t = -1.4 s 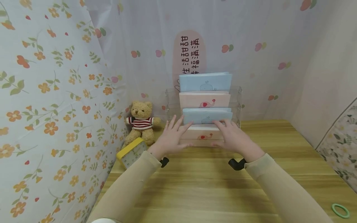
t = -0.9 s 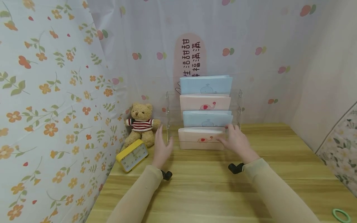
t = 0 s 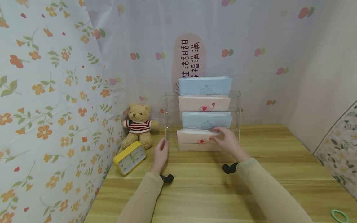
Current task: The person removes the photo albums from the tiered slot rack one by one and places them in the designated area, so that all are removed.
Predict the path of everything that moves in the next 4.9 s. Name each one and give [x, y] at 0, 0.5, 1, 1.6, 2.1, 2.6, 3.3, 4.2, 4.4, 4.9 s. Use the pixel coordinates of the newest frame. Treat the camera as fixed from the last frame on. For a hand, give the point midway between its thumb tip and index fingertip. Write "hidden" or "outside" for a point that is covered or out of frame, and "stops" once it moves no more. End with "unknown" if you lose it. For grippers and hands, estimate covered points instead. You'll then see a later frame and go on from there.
pink elephant photo album: [201, 141] [201, 141] [200, 133] [201, 164] [206, 170] [207, 172] [207, 180] [207, 186] stops
right hand: [214, 135] [213, 136] [215, 128] [217, 152] [220, 159] [221, 161] [218, 165] [216, 171] stops

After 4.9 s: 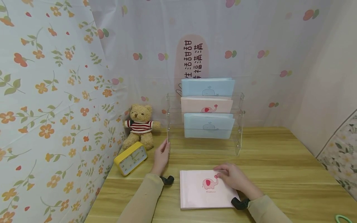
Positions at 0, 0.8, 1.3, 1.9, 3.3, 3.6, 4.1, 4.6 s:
blue whale photo album: [209, 126] [209, 126] [209, 126] [209, 126] [205, 121] [205, 115] [201, 136] [201, 154]
right hand: [217, 174] [227, 149] [234, 131] [229, 117] [221, 116] [224, 113] [218, 129] [217, 144]

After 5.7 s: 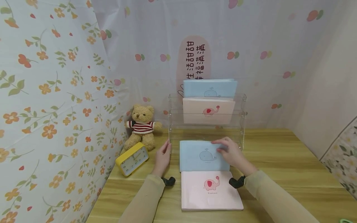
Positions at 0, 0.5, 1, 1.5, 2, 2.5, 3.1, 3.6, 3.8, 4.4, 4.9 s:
pink elephant photo album: [211, 190] [208, 200] [208, 205] stops
blue whale photo album: [204, 156] [205, 162] [205, 170] stops
right hand: [217, 148] [218, 153] [216, 161] [217, 163] [217, 164] [220, 159] [232, 131] [235, 106] [232, 103] [220, 104] [222, 106]

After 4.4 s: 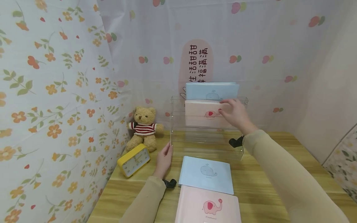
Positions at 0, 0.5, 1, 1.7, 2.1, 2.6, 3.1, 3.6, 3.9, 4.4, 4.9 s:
pink elephant photo album: [210, 114] [210, 114] [211, 110] [250, 140] [281, 148] [290, 148] [279, 148] [270, 151] [264, 149] [259, 147] [255, 145]
right hand: [222, 107] [224, 109] [234, 108] [274, 138] [313, 150] [324, 153] [305, 153] [291, 151] [285, 150] [278, 145] [273, 145]

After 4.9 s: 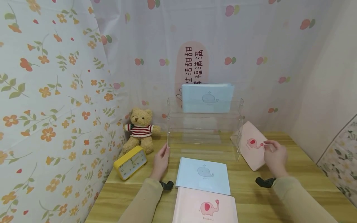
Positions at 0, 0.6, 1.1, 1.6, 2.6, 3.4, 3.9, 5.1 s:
right hand: [269, 145] [267, 155] [265, 159] [264, 159] [265, 160] [265, 160] [266, 160] [247, 102]

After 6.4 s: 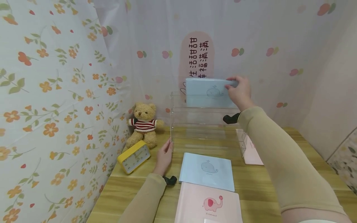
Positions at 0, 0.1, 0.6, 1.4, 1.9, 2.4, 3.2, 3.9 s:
blue whale photo album: [211, 93] [211, 92] [215, 77] [245, 140] [263, 160] [277, 176] [278, 188] [278, 195]
right hand: [229, 82] [229, 82] [239, 70] [271, 132] [288, 153] [299, 162] [294, 170] [289, 181]

